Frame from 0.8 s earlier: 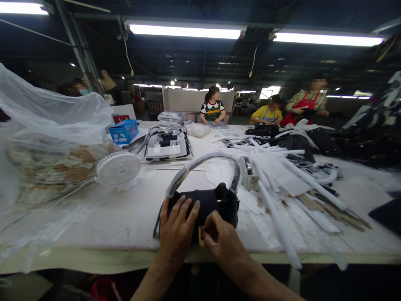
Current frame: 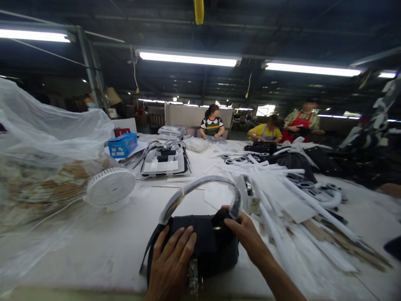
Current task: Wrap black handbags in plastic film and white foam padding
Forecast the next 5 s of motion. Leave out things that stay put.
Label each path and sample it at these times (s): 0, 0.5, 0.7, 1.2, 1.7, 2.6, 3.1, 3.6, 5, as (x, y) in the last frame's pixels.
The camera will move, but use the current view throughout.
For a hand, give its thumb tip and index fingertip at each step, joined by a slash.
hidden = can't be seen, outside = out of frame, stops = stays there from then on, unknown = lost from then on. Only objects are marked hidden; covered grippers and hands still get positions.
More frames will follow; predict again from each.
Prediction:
left hand: (189, 249)/(198, 233) (180, 251)/(194, 240) (180, 252)/(195, 242) (183, 251)/(195, 242) (183, 251)/(194, 241) (180, 282)/(191, 265) (197, 274)/(201, 274) (198, 276)/(199, 279) (194, 279)/(189, 278)
right hand: (226, 218)/(223, 208) (230, 213)/(228, 217) (228, 210)/(229, 218) (225, 208)/(227, 216) (227, 213)/(227, 210) (194, 289)/(198, 296) (202, 281)/(205, 300) (205, 278)/(200, 287) (195, 281)/(192, 286)

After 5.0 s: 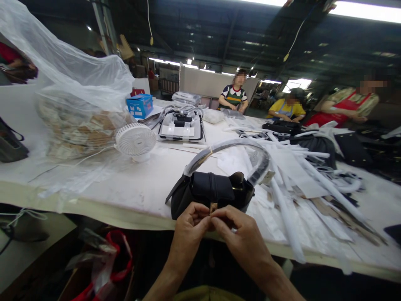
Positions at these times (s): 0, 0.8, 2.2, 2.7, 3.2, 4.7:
left hand: (214, 216)/(208, 215) (213, 218)/(213, 214) (221, 198)/(220, 210) (220, 199)/(221, 209) (219, 199)/(218, 208) (222, 205)/(219, 215)
right hand: (215, 217)/(212, 220) (213, 204)/(211, 211) (220, 206)/(215, 207) unknown

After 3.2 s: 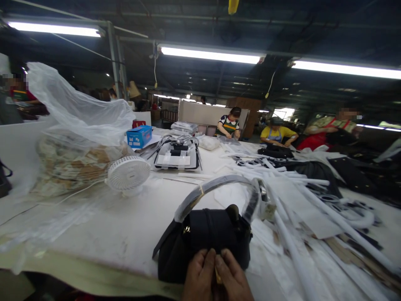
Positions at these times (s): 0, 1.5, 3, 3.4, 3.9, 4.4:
black handbag with plastic-wrapped handle: (206, 237) (207, 241) (208, 241) (206, 243) (199, 244) (201, 243)
left hand: (215, 249)/(216, 260) (218, 259)/(216, 275) (208, 272)/(209, 275) (214, 276)/(214, 277) (214, 280)/(216, 281) (210, 275)/(209, 256)

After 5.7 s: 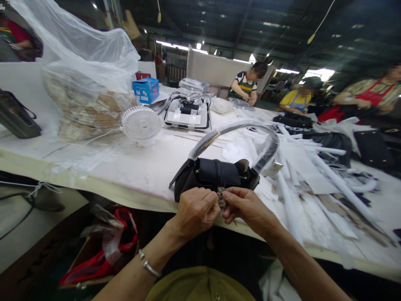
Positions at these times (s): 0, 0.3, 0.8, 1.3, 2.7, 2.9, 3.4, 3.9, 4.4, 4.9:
left hand: (213, 199)/(212, 209) (213, 191)/(218, 195) (223, 194)/(221, 205) (216, 190)/(216, 201) (210, 193)/(215, 205) (211, 199)/(217, 207) (212, 197)/(218, 207) (209, 195)/(217, 205) (210, 203)/(219, 205) (212, 200)/(219, 203)
right hand: (223, 192)/(221, 201) (219, 196)/(219, 199) (224, 198)/(220, 204) (221, 189)/(215, 206) (213, 184)/(208, 195) (214, 185)/(206, 193) (214, 185)/(205, 194) (212, 187)/(202, 193) (213, 188)/(203, 196) (213, 188)/(204, 197)

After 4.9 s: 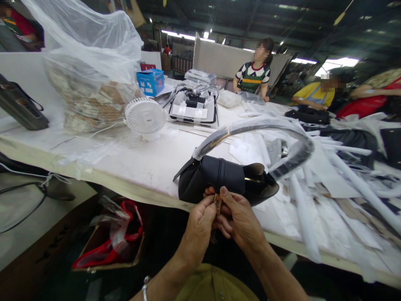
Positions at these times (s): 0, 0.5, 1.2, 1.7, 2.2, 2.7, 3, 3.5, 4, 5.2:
black handbag with plastic-wrapped handle: (225, 181) (225, 180) (226, 180) (230, 175) (229, 186) (229, 189) (229, 182) stops
left hand: (220, 202)/(227, 204) (220, 200)/(226, 200) (211, 201)/(214, 205) (210, 199)/(210, 208) (215, 193)/(216, 202) (218, 208)/(217, 215) (226, 210)/(223, 218) (236, 223)/(230, 229) (234, 193)/(235, 203) (234, 204)/(227, 194)
right hand: (222, 189)/(211, 198) (223, 187)/(212, 194) (219, 186)/(214, 196) (223, 181)/(214, 191) (224, 185)/(217, 194) (221, 188)/(213, 194) (223, 192)/(219, 200) (227, 206)/(232, 220) (235, 204)/(233, 217) (237, 200)/(234, 203)

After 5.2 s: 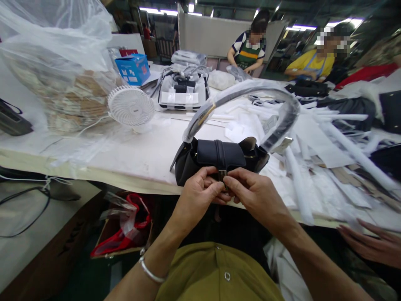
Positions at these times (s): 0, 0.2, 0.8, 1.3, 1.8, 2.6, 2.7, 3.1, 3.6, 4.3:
black handbag with plastic-wrapped handle: (220, 161) (220, 161) (218, 160) (218, 154) (218, 149) (212, 157) (212, 157) (217, 152) (214, 155) (212, 151)
left hand: (226, 181)/(221, 173) (224, 185)/(221, 173) (222, 184)/(220, 179) (213, 160)/(211, 159) (206, 164)/(209, 156) (176, 140)/(179, 143) (180, 146)/(179, 143) (178, 150)/(168, 129) (186, 146)/(187, 136) (194, 142)/(192, 138)
right hand: (229, 178)/(227, 181) (226, 178)/(231, 190) (240, 208)/(238, 213) (235, 176)/(228, 164) (249, 156)/(260, 141) (236, 141)/(237, 147) (238, 142)/(239, 144) (243, 157)/(262, 137) (246, 154)/(251, 138) (234, 160)/(241, 146)

